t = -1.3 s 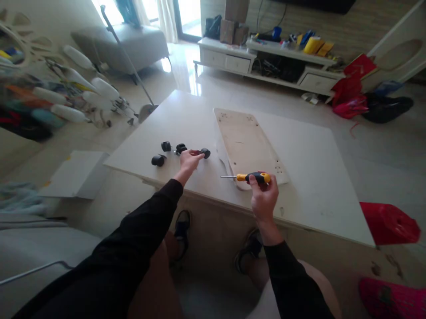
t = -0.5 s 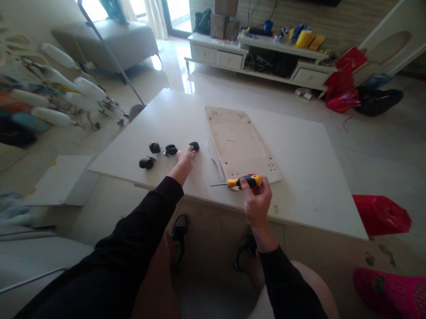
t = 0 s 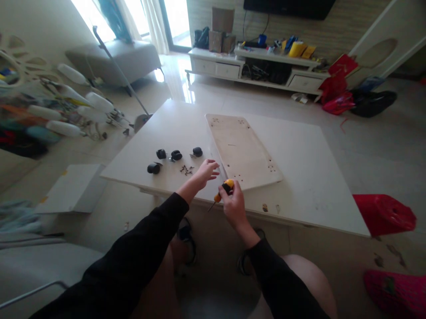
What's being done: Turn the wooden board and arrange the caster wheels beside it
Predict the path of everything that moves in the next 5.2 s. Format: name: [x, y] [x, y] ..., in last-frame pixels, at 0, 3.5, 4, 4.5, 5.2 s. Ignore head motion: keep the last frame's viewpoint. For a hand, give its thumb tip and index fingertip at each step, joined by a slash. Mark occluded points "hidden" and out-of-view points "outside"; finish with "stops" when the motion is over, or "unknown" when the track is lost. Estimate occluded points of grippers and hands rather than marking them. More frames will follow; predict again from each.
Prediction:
light wooden board: [240, 149] [240, 149] [243, 150] [246, 154] [249, 156]
left hand: [220, 166]/[217, 163] [246, 190]/[242, 187] [252, 186]/[247, 180] [246, 192]/[242, 187] [245, 192]/[239, 184]

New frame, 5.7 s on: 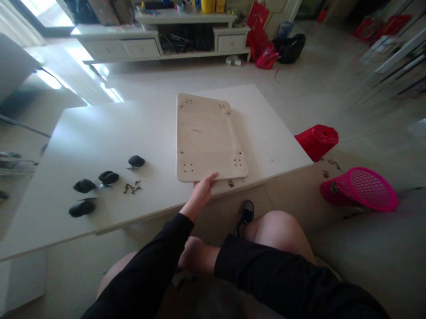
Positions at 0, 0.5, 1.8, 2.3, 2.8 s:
light wooden board: [209, 136] [210, 139] [208, 138] [221, 142] [210, 144]
left hand: [218, 173]/[209, 166] [210, 179]/[203, 171] [199, 172]/[176, 165] [201, 172]/[182, 160] [166, 166]/[148, 154]

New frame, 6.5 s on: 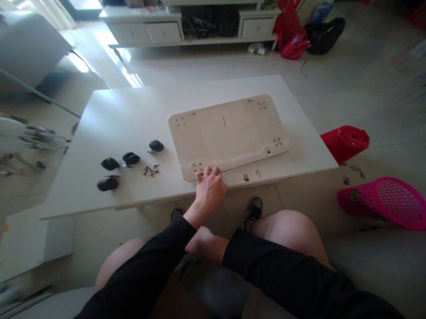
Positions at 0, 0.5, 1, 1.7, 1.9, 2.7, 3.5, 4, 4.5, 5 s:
light wooden board: [228, 136] [228, 136] [228, 136] [228, 134] [228, 134] [251, 131] [249, 141] stops
left hand: [220, 182]/[222, 177] [220, 181]/[222, 177] [211, 168]/[211, 161] [184, 156]/[175, 145] [185, 156]/[172, 143] [208, 152]/[194, 139] [204, 156]/[193, 143] [162, 158]/[164, 154] [148, 167]/[148, 159] [166, 163]/[163, 150]

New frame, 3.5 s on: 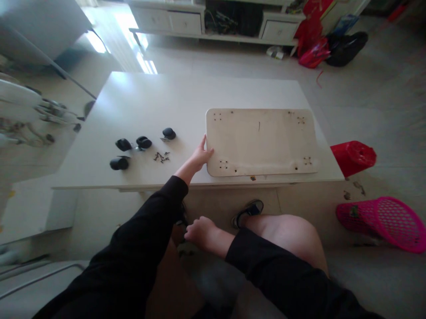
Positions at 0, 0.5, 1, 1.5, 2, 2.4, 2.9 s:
black caster wheel: [169, 134] [169, 134] [169, 134] [170, 134] [187, 139] [189, 144] [189, 145]
left hand: [213, 150]/[204, 136] [173, 146]/[175, 143] [158, 153]/[158, 146] [175, 151]/[173, 139] [192, 157]/[192, 147] [198, 168]/[193, 153] [198, 168]/[191, 153]
right hand: [193, 237]/[191, 241] [197, 231]/[192, 231] [195, 235]/[191, 236] [196, 231]/[194, 233] [195, 240]/[192, 242] [195, 238]/[190, 241] [197, 237]/[193, 239]

